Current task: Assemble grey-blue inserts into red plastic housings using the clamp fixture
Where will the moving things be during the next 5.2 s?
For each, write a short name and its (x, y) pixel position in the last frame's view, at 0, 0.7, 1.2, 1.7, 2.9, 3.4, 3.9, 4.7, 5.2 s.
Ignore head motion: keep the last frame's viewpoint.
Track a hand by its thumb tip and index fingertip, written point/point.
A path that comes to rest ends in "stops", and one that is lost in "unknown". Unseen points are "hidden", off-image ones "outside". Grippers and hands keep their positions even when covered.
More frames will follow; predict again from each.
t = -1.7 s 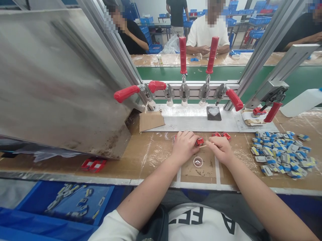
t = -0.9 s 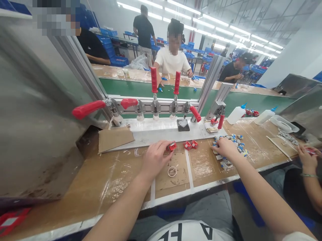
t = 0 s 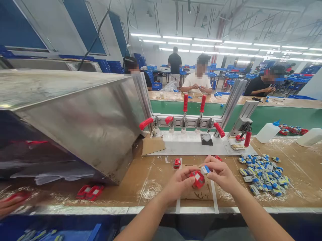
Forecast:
red plastic housing: (198, 179) (197, 188) (198, 180) (208, 152) (199, 146) (205, 138) (206, 135) stops
grey-blue insert: (205, 170) (206, 185) (202, 175) (209, 148) (202, 145) hidden hidden hidden hidden
red-handled toggle clamp: (219, 129) (219, 129) (219, 129) (219, 129) (219, 129) (219, 129) (219, 129) (214, 132) (211, 135)
left hand: (197, 181)/(200, 173) (197, 174)/(204, 187) (197, 173)/(197, 170) (210, 154)/(210, 149) (202, 149)/(202, 143) (209, 141)/(206, 137) (206, 139)/(206, 133) (206, 136)/(206, 131) (191, 152)/(190, 146)
right hand: (207, 175)/(199, 171) (209, 191)/(197, 179) (205, 181)/(196, 167) (226, 139)/(223, 128) (214, 140)/(209, 143) (206, 145)/(205, 136) (218, 128)/(215, 123) (214, 136)/(210, 136) (209, 141)/(211, 140)

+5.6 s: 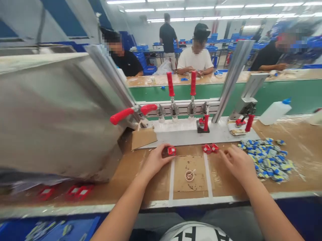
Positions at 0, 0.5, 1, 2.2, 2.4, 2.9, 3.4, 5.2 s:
red plastic housing: (172, 151) (204, 145) (202, 152) (251, 153) (252, 145) (234, 121) (237, 120) (240, 124)
red plastic housing: (207, 149) hidden hidden hidden hidden hidden hidden (196, 148)
red housing with insert fitted: (240, 123) (240, 123) (240, 123) (240, 123) (240, 123) (240, 123) hidden (186, 133)
grey-blue insert: hidden hidden (213, 151) (251, 152) hidden hidden hidden hidden
red-handled toggle clamp: (250, 123) (250, 123) (250, 123) (250, 123) (250, 123) (257, 121) (274, 110) (250, 124)
left hand: (176, 157)/(174, 149) (206, 153)/(206, 140) (203, 159)/(206, 147) (253, 165)/(258, 149) (256, 143)/(254, 138) (237, 124)/(235, 119) (242, 123)/(239, 120) (195, 159)/(199, 154)
right hand: (223, 153)/(227, 156) (233, 146)/(234, 145) (213, 156)/(210, 152) (253, 155)/(242, 157) (251, 146)/(241, 146) (259, 125)/(260, 121) (277, 112)/(273, 107) (187, 135)/(185, 128)

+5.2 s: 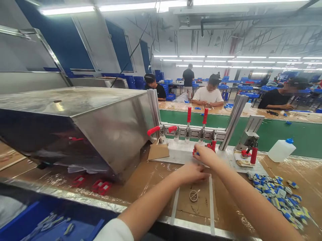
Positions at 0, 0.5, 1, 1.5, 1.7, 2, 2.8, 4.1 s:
red plastic housing: (202, 169) (183, 173) (193, 172) stops
red plastic housing: hidden (190, 172) (196, 171) (203, 169) stops
red housing with insert fitted: (195, 153) (188, 148) stops
thin wooden glue stick: (196, 194) (196, 194) (197, 193) (195, 191) (196, 194) (201, 171) stops
left hand: (201, 179)/(205, 176) (188, 179)/(186, 165) (196, 178)/(195, 170) (197, 179)/(198, 166) (196, 178)/(196, 169) stops
right hand: (196, 155)/(195, 149) (196, 176)/(203, 184) (197, 194)/(205, 202) (196, 191)/(202, 197) (196, 190)/(204, 196) (205, 167)/(208, 178) stops

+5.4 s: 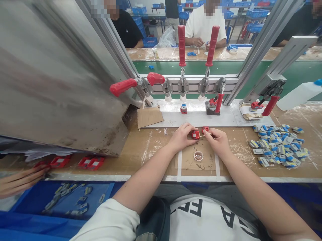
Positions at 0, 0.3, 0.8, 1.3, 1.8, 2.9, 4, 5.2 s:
thin wooden glue stick: (202, 136) (202, 134) (200, 153) (206, 148) (209, 131) (200, 154) (211, 136) (211, 136)
left hand: (197, 140)/(197, 132) (197, 139)/(198, 132) (199, 137)/(196, 124) (206, 138)/(205, 131) stops
right hand: (205, 132)/(211, 141) (205, 132)/(211, 140) (201, 151)/(212, 154) (209, 140)/(219, 147) (213, 127)/(219, 136) (202, 152)/(214, 155) (215, 131)/(222, 141) (214, 132)/(222, 141)

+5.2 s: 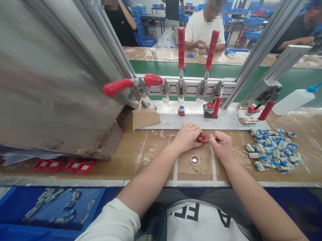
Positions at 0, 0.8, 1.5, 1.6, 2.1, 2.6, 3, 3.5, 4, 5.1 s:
red plastic housing: hidden hidden hidden hidden hidden (187, 136) (191, 137) (191, 138) (192, 141) (202, 127)
red plastic housing: (202, 139) (202, 136) (204, 137) (206, 136) (230, 145) stops
grey-blue insert: hidden hidden (218, 134) (220, 135) (233, 142) stops
thin wooden glue stick: (208, 139) (196, 158) stops
left hand: (202, 143)/(202, 135) (203, 140)/(202, 135) (207, 144)/(204, 135) (208, 143)/(205, 134) (221, 145)/(230, 137) (185, 143)/(186, 130) (191, 142)/(189, 136) (191, 144)/(194, 134) (194, 146)/(198, 136) (204, 134)/(203, 121)
right hand: (211, 135)/(219, 145) (247, 145)/(251, 147) (217, 136)/(214, 132) (219, 136)/(216, 133) (235, 147)/(229, 142) (236, 147)/(231, 137) (253, 153)/(252, 150) (203, 139)/(201, 135) (203, 141)/(195, 135) (202, 125)/(203, 119)

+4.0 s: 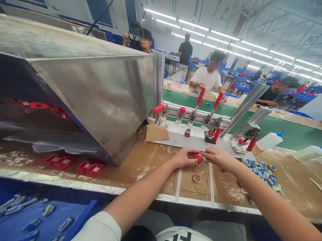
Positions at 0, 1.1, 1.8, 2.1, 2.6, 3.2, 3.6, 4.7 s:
red plastic housing: (198, 158) (204, 147) (210, 141) (209, 136) (210, 133) (210, 132) (210, 133) (206, 132)
red-handled toggle clamp: (217, 135) (217, 135) (226, 129) (227, 128) (226, 124) (223, 131) (221, 133) (216, 134)
red-handled toggle clamp: (252, 144) (252, 144) (252, 144) (252, 144) (252, 144) (252, 144) (252, 144) (258, 142)
left hand: (199, 163)/(201, 155) (208, 154)/(207, 143) (211, 147)/(215, 142) (212, 140)/(213, 134) (213, 136)/(212, 131) (214, 134)/(212, 129) (214, 137)/(211, 129) (241, 148)/(240, 140)
right hand: (205, 161)/(199, 154) (206, 146)/(206, 142) (226, 131)/(227, 132) (228, 128)/(228, 127) (228, 125)/(225, 122) (222, 134)/(222, 126) (219, 136)/(217, 129) (257, 143)/(259, 144)

